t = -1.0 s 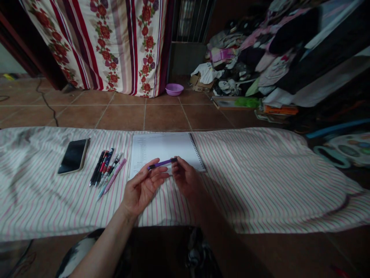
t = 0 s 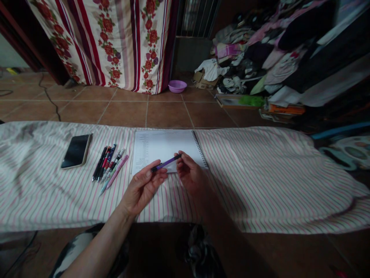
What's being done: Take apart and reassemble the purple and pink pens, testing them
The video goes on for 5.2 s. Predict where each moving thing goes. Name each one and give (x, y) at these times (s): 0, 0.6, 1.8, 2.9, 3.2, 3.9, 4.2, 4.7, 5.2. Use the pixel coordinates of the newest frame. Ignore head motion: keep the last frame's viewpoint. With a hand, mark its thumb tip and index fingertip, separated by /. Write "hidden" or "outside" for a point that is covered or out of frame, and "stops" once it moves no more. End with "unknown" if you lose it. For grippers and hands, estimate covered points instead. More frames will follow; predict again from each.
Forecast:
purple pen with black grip: (166, 163) (167, 165) (162, 171) stops
left hand: (154, 171)/(159, 162) (162, 173)/(164, 166) (165, 175)/(165, 173) (166, 175)/(167, 176) (167, 175)/(168, 179) (163, 176)/(165, 176) (165, 176)/(166, 176) (165, 176)/(166, 177) (166, 174)/(163, 186)
right hand: (181, 155)/(181, 153) (181, 155)/(181, 154) (170, 161)/(168, 157) (172, 160)/(168, 158) (172, 161)/(168, 160) (172, 161)/(168, 160) (172, 162)/(167, 160) (171, 162)/(168, 159) (166, 175)/(157, 167)

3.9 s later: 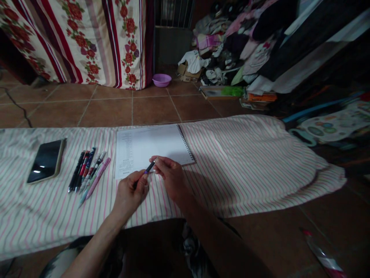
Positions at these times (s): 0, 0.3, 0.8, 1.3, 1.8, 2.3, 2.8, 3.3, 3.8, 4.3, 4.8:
purple pen with black grip: (146, 172) (146, 172) (148, 174) (145, 172) (151, 165) (156, 166) (155, 168) (158, 167) (159, 168) (158, 170) (148, 171)
left hand: (147, 176)/(151, 176) (149, 176)/(151, 175) (150, 176)/(152, 176) (149, 174)/(148, 187) (137, 170)/(148, 166) (146, 185)/(155, 169) (146, 187)/(154, 168) (151, 188)/(157, 169) (151, 193)/(160, 172) (150, 193)/(158, 171) (138, 194)/(148, 171)
right hand: (155, 159)/(151, 159) (155, 160)/(151, 159) (155, 160)/(152, 157) (151, 174)/(141, 167) (162, 161)/(155, 155) (163, 162)/(156, 155) (164, 161)/(158, 154) (164, 160)/(157, 154) (166, 161)/(157, 155) (165, 162)/(158, 155) (156, 162)/(150, 156)

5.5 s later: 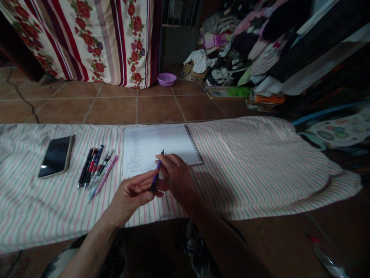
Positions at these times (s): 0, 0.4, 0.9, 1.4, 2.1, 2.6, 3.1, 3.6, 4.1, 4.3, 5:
purple pen with black grip: (158, 170) (161, 173) (181, 168) (167, 167) (181, 158) (179, 162) (168, 162) (160, 165) (144, 172) (146, 169) (148, 168)
left hand: (155, 194)/(159, 171) (162, 198)/(164, 174) (149, 181)/(153, 179) (148, 187)/(151, 177) (151, 189)/(154, 174) (158, 191)/(159, 175) (158, 192)/(159, 176) (158, 199)/(161, 180) (136, 201)/(138, 181) stops
right hand: (161, 162)/(156, 159) (161, 165)/(156, 161) (165, 155)/(165, 158) (152, 160)/(152, 162) (163, 153)/(164, 156) (162, 157)/(163, 161) (154, 160)/(154, 164) (143, 164)/(144, 167) (131, 169)/(130, 173) (132, 168)/(131, 171) (134, 168)/(134, 172)

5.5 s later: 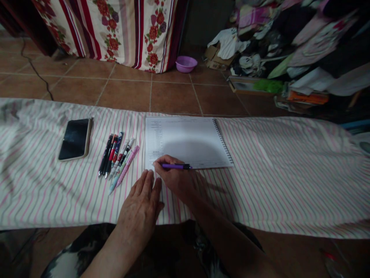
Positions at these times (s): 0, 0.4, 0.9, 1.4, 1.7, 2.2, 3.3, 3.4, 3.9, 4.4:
purple pen with black grip: (172, 166) (172, 165) (176, 163) (173, 167) (171, 166) (171, 166) (171, 162) (173, 162) (198, 158) (270, 157)
left hand: (157, 200)/(161, 180) (157, 200)/(160, 179) (157, 200)/(160, 180) (157, 199)/(157, 181) (156, 199)/(157, 181) (155, 199)/(157, 181) (155, 198)/(156, 181) (155, 198)/(156, 181) (171, 195)/(170, 195) (194, 193)/(191, 194)
right hand: (158, 163)/(156, 167) (158, 164)/(157, 169) (160, 159)/(159, 163) (158, 165)/(156, 168) (156, 164)/(155, 166) (156, 164)/(154, 167) (156, 162)/(155, 166) (157, 162)/(156, 165) (174, 155)/(176, 156) (239, 151)/(236, 146)

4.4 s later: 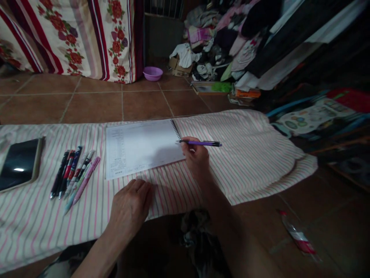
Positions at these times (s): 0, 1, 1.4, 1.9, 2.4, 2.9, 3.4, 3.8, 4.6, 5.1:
purple pen with black grip: (198, 143) (226, 139) (220, 140) (215, 142) stops
pink pen: (87, 180) (87, 180) (87, 180) (87, 180) (87, 180) (87, 180) (87, 180) (87, 180) (95, 169) (80, 166)
left hand: (151, 188)/(151, 190) (160, 188)/(159, 189) (161, 189)/(160, 188) (161, 189)/(160, 187) (161, 190)/(161, 187) (160, 190)/(160, 189) (144, 182)/(144, 185) (95, 178)/(95, 172) (93, 174)/(91, 177) (84, 165)/(80, 167)
right hand: (183, 143)/(183, 140) (222, 148)/(225, 145) (220, 148)/(223, 144) (218, 148)/(220, 147) (221, 148)/(221, 146) (221, 149)/(221, 147) (189, 145)/(189, 141) (159, 153)/(155, 149) (141, 162)/(135, 160) (139, 165)/(135, 161)

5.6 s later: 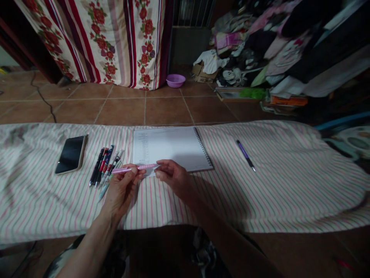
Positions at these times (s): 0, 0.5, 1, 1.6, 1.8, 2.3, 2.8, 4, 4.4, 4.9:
pink pen: (136, 168) (144, 168) (143, 169) (163, 171) (165, 174) (165, 183) stops
left hand: (138, 169)/(135, 166) (149, 171)/(145, 167) (148, 170)/(146, 166) (152, 175)/(156, 170) (161, 181)/(162, 174) (165, 188)/(165, 179) (166, 188)/(166, 180) (166, 188)/(168, 188) (166, 187)/(167, 188) (164, 188)/(166, 184)
right hand: (156, 173)/(157, 165) (161, 172)/(160, 170) (161, 175)/(161, 173) (172, 166)/(171, 161) (174, 167)/(172, 161) (173, 175)/(170, 169) (175, 173)/(174, 174) stops

